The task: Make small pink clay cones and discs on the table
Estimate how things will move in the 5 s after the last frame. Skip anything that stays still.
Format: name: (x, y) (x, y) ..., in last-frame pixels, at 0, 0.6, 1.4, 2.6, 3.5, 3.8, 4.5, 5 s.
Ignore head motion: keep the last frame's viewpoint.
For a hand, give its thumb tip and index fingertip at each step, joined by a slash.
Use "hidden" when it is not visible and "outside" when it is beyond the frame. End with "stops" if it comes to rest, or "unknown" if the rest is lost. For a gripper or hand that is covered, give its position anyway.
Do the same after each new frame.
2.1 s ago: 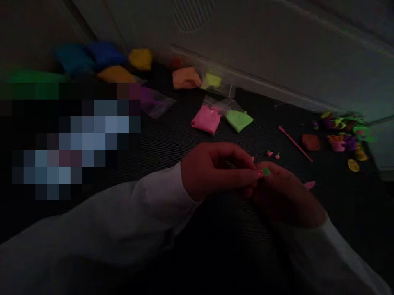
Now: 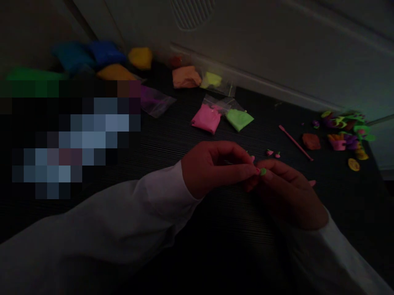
small pink clay cone: (257, 171) (263, 172) (254, 161) (254, 164) (251, 162) (249, 164) (251, 151) (257, 154)
small green clay disc: (263, 172) (268, 173) (260, 162) (257, 162) (256, 162) (252, 160) hidden hidden
left hand: (257, 172)/(256, 170) (260, 174)/(262, 166) (256, 167)/(256, 157) (256, 171)/(256, 163) (256, 171)/(255, 161) (251, 170)/(251, 163) (254, 156)/(253, 151) (260, 158)/(256, 153)
right hand: (260, 173)/(254, 175) (264, 173)/(257, 176) (256, 186)/(260, 171) (261, 178)/(262, 169) (265, 182)/(269, 165) unknown

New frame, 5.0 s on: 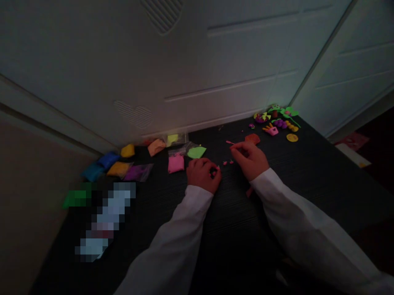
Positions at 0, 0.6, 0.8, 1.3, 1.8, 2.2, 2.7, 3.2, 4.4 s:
small pink clay cone: (218, 168) (209, 175) stops
small pink clay ball: hidden (197, 176) (197, 176) (198, 177) (197, 178) (205, 187) (198, 187) (203, 186) hidden
tiny pink clay piece: (220, 176) (220, 176) (220, 176) (215, 179) (210, 185) (207, 187) (207, 186) (206, 184) (204, 182)
left hand: (219, 170)/(217, 168) (186, 171)/(188, 167) (184, 177)/(186, 171) (198, 182)/(200, 174) (198, 180)/(200, 175) (206, 187)/(211, 186) (200, 182)/(197, 189) (203, 178)/(207, 188) (204, 184)/(201, 171)
right hand: (235, 150)/(232, 148) (227, 164)/(225, 163) (224, 180)/(221, 175) (217, 181)/(216, 179) (211, 189)/(211, 186) (209, 191)/(207, 187) (207, 193)/(206, 185) (208, 188)/(203, 183) (209, 186)/(203, 179)

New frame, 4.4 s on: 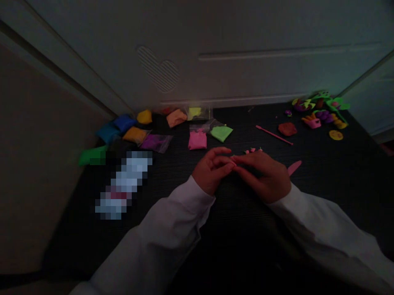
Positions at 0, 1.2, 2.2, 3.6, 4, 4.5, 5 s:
small pink clay ball: hidden hidden hidden (210, 190) (206, 189) (201, 185) (195, 188)
left hand: (234, 167)/(230, 153) (229, 169)/(225, 164) (214, 193)/(213, 181) (212, 186)/(209, 175) (208, 183)/(207, 174) (200, 180)/(200, 170) (194, 179)/(193, 171)
right hand: (240, 170)/(234, 161) (234, 174)/(228, 168) (221, 199)/(213, 188) (232, 191)/(234, 188) (234, 188)/(233, 193) (234, 188)/(231, 185) (236, 192)/(235, 190)

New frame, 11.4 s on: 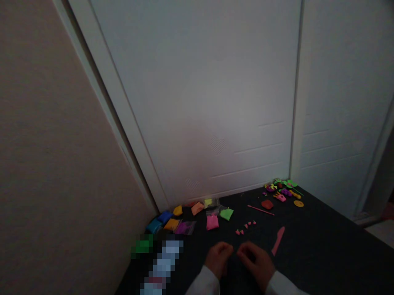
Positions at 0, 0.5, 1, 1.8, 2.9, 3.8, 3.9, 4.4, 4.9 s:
left hand: (233, 243)/(231, 251) (220, 236)/(219, 242) (222, 238)/(222, 242) (223, 239)/(223, 242) (227, 240)/(228, 241) (224, 235)/(228, 239) (224, 236)/(227, 240) (225, 236)/(228, 240) (227, 240)/(228, 242)
right hand: (239, 251)/(238, 253) (226, 240)/(220, 236) (227, 244)/(220, 237) (228, 245)/(220, 238) (230, 244)/(226, 235) (230, 241)/(232, 240) (230, 241)/(231, 240) (231, 241)/(229, 239) (231, 241)/(227, 237)

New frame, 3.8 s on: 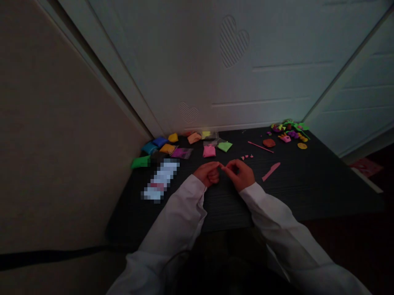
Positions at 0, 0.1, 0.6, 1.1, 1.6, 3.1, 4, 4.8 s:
tiny pink clay piece: (222, 166) (222, 167) (222, 165) (222, 165) (221, 164) (219, 162) (219, 161) (216, 159)
left hand: (218, 163)/(222, 166) (219, 163)/(221, 167) (220, 164)/(222, 167) (221, 167)/(221, 168) (221, 167)/(221, 167) (215, 161)/(219, 163) (214, 160)/(219, 163) (211, 161)/(216, 159)
right hand: (224, 168)/(226, 168) (224, 168)/(226, 167) (225, 168)/(223, 166) (226, 168)/(221, 164) (224, 169)/(220, 162) (228, 168)/(227, 166) stops

